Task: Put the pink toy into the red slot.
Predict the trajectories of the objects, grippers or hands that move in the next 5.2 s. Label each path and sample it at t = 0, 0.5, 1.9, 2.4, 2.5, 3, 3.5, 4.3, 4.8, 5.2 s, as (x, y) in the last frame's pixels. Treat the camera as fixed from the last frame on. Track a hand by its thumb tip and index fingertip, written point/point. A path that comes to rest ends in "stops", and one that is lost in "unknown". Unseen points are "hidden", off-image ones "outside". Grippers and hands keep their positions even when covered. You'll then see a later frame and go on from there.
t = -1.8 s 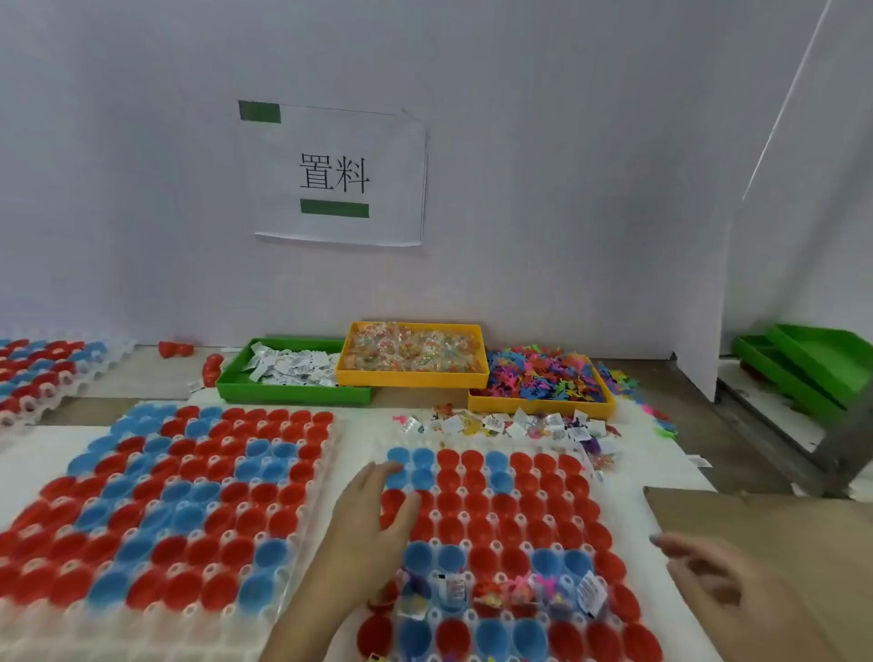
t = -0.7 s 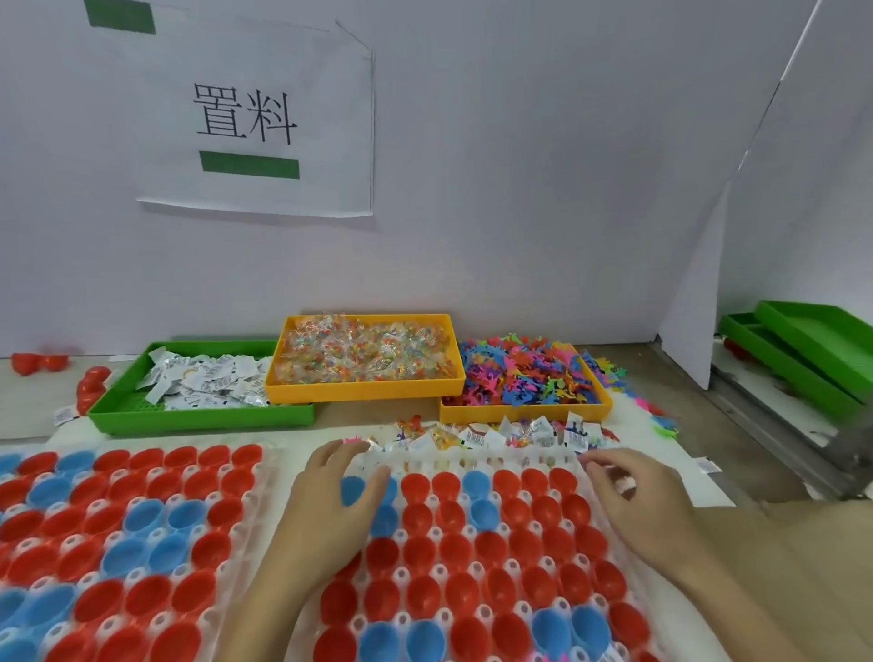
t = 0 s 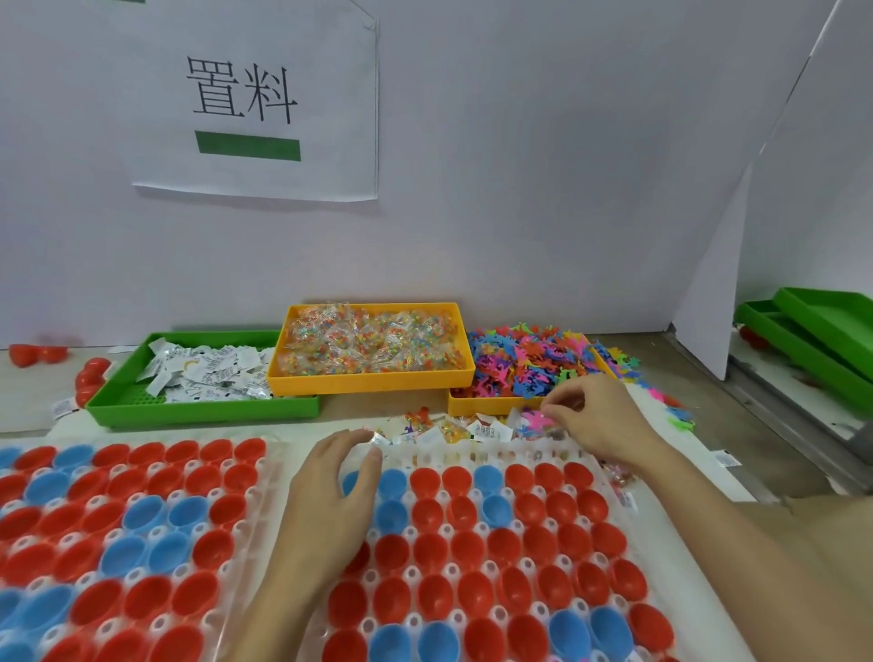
pink plastic toy: (536, 420) (482, 399) hidden (452, 400) (458, 400) (532, 359) (584, 456) (592, 479) (593, 474) (589, 463)
left hand: (373, 446)/(381, 430) (495, 403)/(471, 390) unknown
right hand: (541, 406)/(536, 411) (486, 389)/(482, 393) unknown

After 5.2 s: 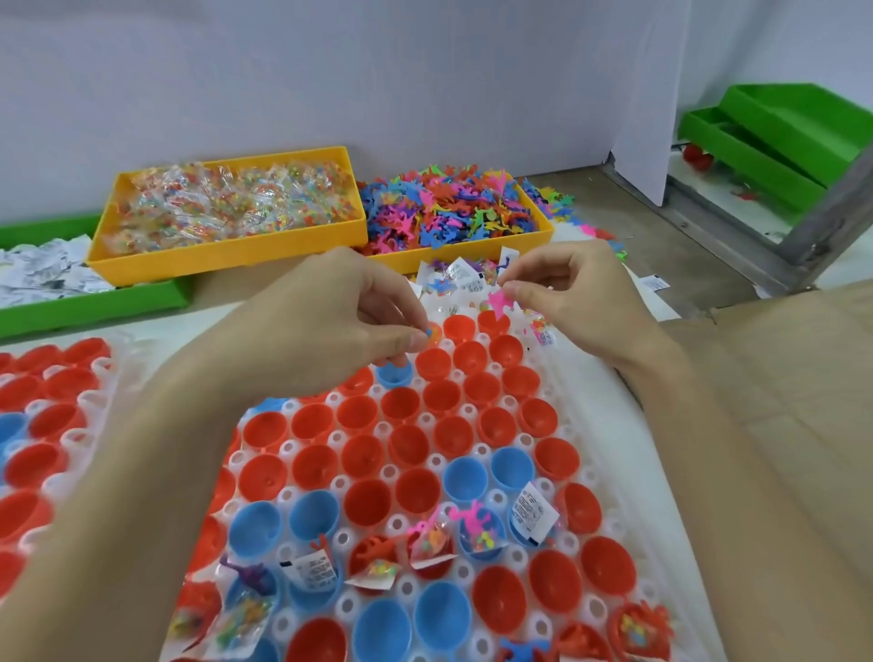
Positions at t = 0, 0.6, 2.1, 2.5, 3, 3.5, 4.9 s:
pink plastic toy: (499, 302) (494, 317) (498, 318) (509, 324) (507, 346) hidden (513, 340)
left hand: (432, 335)/(432, 338) (447, 315)/(444, 315) (473, 279)/(464, 282) (466, 280)/(462, 276) (498, 337)/(494, 336) (504, 335)/(519, 334) (511, 285)/(505, 267)
right hand: (502, 287)/(500, 283) (495, 302)/(491, 297) (494, 291)/(489, 297) (499, 296)/(502, 301) (493, 319)/(490, 320) (516, 314)/(493, 317) (513, 281)/(500, 274)

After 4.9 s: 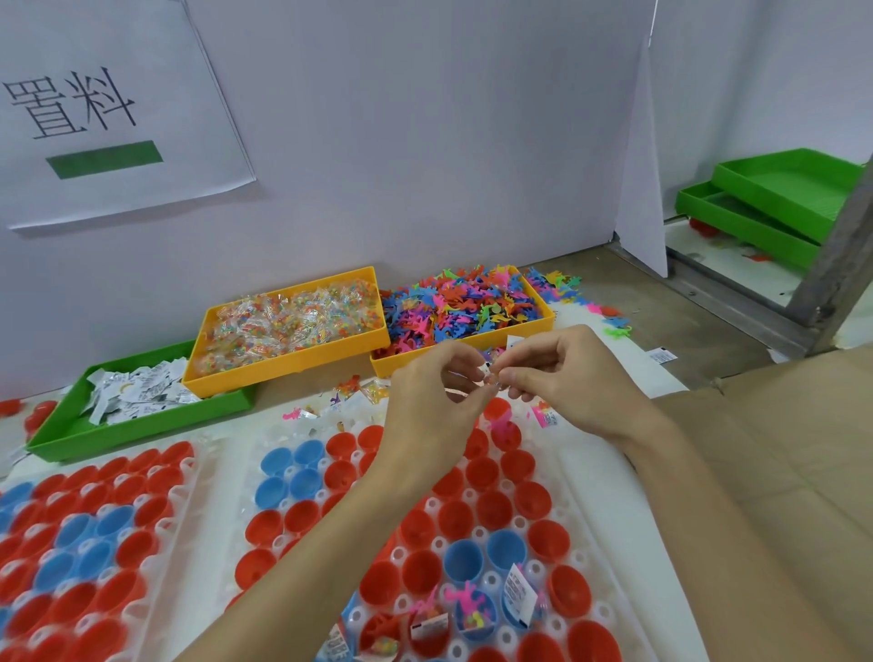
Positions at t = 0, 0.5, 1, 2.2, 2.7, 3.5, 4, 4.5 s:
small white printed packet: (546, 418) (546, 418) hidden (551, 415) (556, 407) (512, 430) stops
left hand: (498, 380)/(491, 366) (500, 399)/(496, 400) (475, 406)/(503, 401) (520, 429)/(502, 421) (513, 417)/(502, 416) (514, 412)/(501, 409) (507, 421)/(502, 411) (522, 430)/(503, 415)
right hand: (503, 374)/(490, 370) (499, 391)/(492, 387) (508, 410)/(496, 419) (551, 415)/(558, 412) (555, 415)/(558, 408) (510, 437)/(517, 425) (510, 437)/(507, 420) (504, 433)/(494, 413)

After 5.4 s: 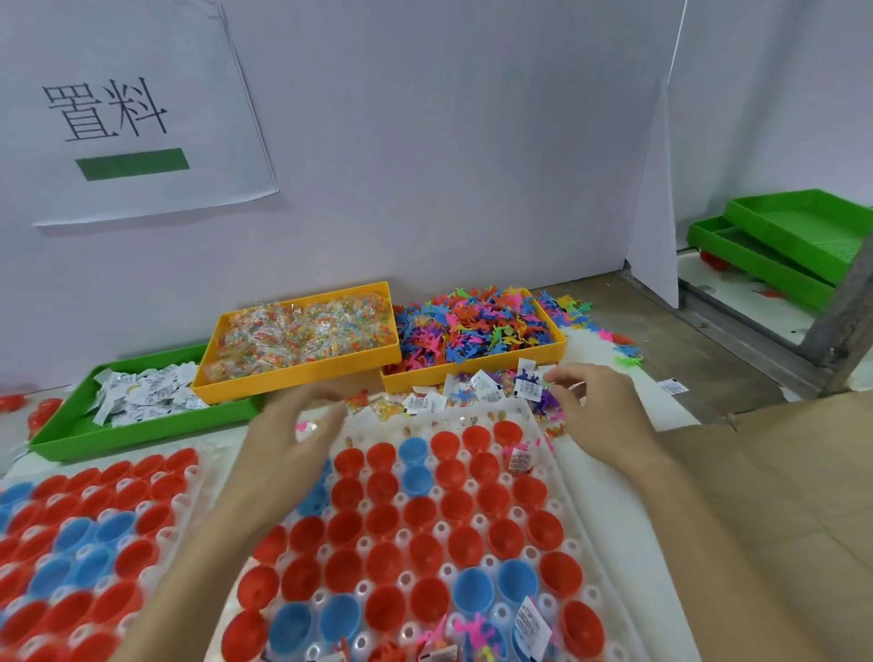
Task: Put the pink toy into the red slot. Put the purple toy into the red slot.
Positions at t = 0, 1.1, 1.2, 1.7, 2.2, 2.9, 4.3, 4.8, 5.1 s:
dark purple plastic toy: hidden hidden hidden (420, 386) (445, 410) (474, 451) hidden (474, 453) (474, 453)
small white printed packet: hidden (524, 368) (517, 361) (427, 411) (425, 419) (410, 418) (487, 460) stops
left hand: (343, 402)/(352, 394) (294, 343)/(319, 342) (324, 351)/(347, 353) (435, 409)/(425, 392) (418, 414)/(414, 412) (405, 411)/(403, 418) (486, 453)/(490, 458) (489, 457)/(486, 447) (500, 457)/(491, 446)
right hand: (557, 381)/(543, 376) (533, 348)/(532, 348) (517, 344)/(518, 344) (420, 401)/(429, 395) (442, 417)/(429, 395) (470, 448)/(459, 447) (589, 403)/(579, 401) (566, 422)/(570, 398) (578, 412)/(579, 401)

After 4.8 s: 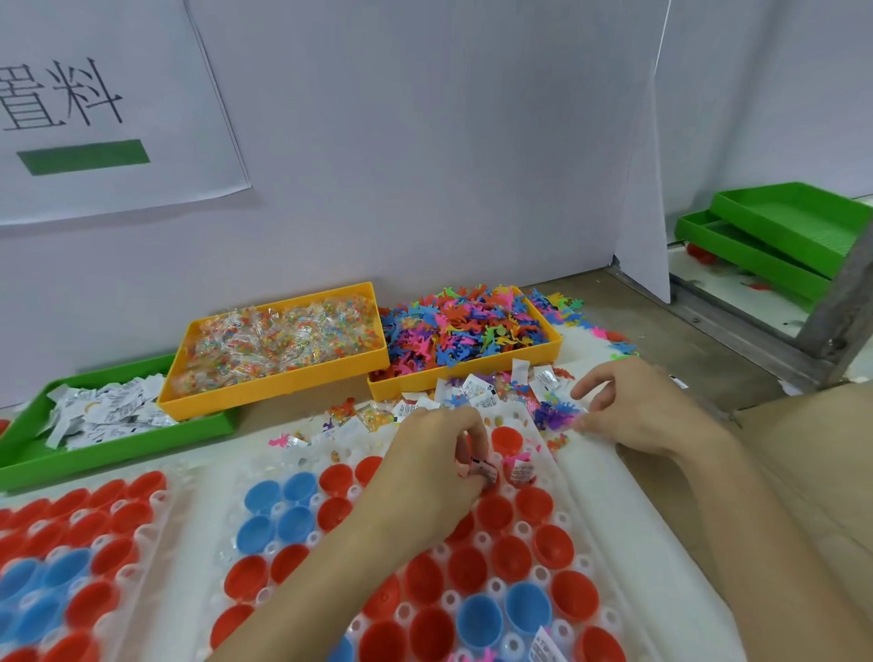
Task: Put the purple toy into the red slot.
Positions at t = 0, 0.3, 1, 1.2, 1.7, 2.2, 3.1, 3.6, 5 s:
small clear bag of colorful beads: hidden (592, 413) (455, 400) (446, 397) (437, 409) (436, 418) (484, 479) stops
left hand: (490, 467)/(487, 458) (503, 468)/(492, 457) (450, 411)/(453, 394) (434, 407)/(439, 399) (436, 422)/(432, 407) (431, 430)/(422, 422) (416, 427)/(410, 406) (415, 423)/(411, 406) (469, 511)/(498, 464)
right hand: (566, 425)/(569, 400) (578, 414)/(579, 403) (464, 403)/(459, 392) (451, 385)/(438, 387) (434, 415)/(433, 399) (431, 423)/(429, 412) (488, 461)/(452, 471) (498, 461)/(460, 480) (483, 461)/(432, 431)

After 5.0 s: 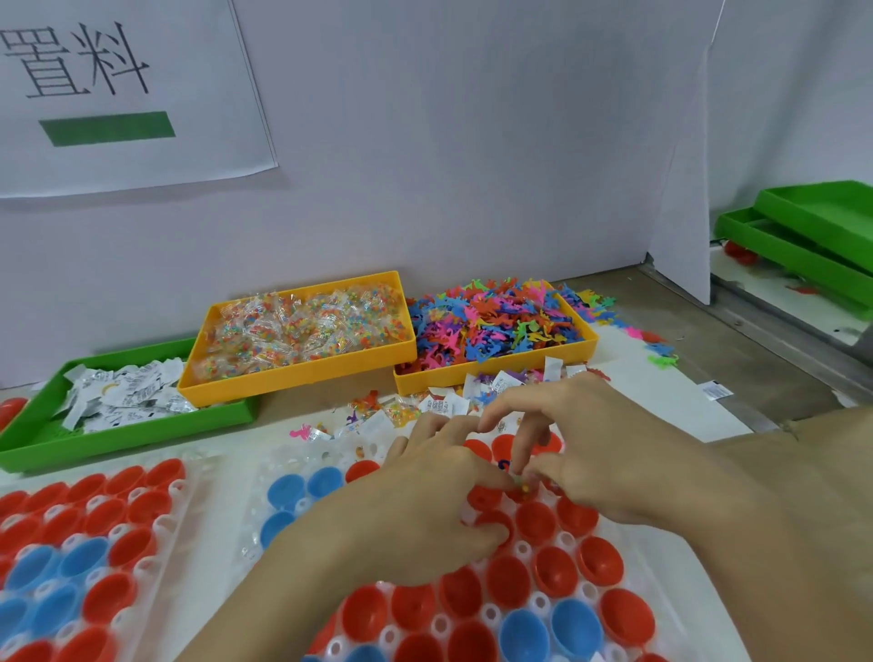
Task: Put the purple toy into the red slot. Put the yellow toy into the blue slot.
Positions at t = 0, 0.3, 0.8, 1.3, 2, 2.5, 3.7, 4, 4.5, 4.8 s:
blue plastic toy: hidden hidden hidden (594, 421) (605, 411) hidden (487, 464) stops
left hand: (509, 518)/(539, 468) (512, 490)/(539, 473) (477, 461)/(494, 454) (206, 427)/(246, 423) (230, 439)/(273, 437) (231, 438)/(272, 434) (239, 439)/(275, 438) stops
right hand: (523, 464)/(471, 431) (524, 463)/(472, 429) (532, 456)/(486, 429) (609, 376)/(584, 367) (596, 394)/(585, 395) (573, 368)/(571, 377) (500, 410)/(491, 414) (558, 393)/(540, 392) (585, 400)/(569, 385) (573, 425)/(574, 413)

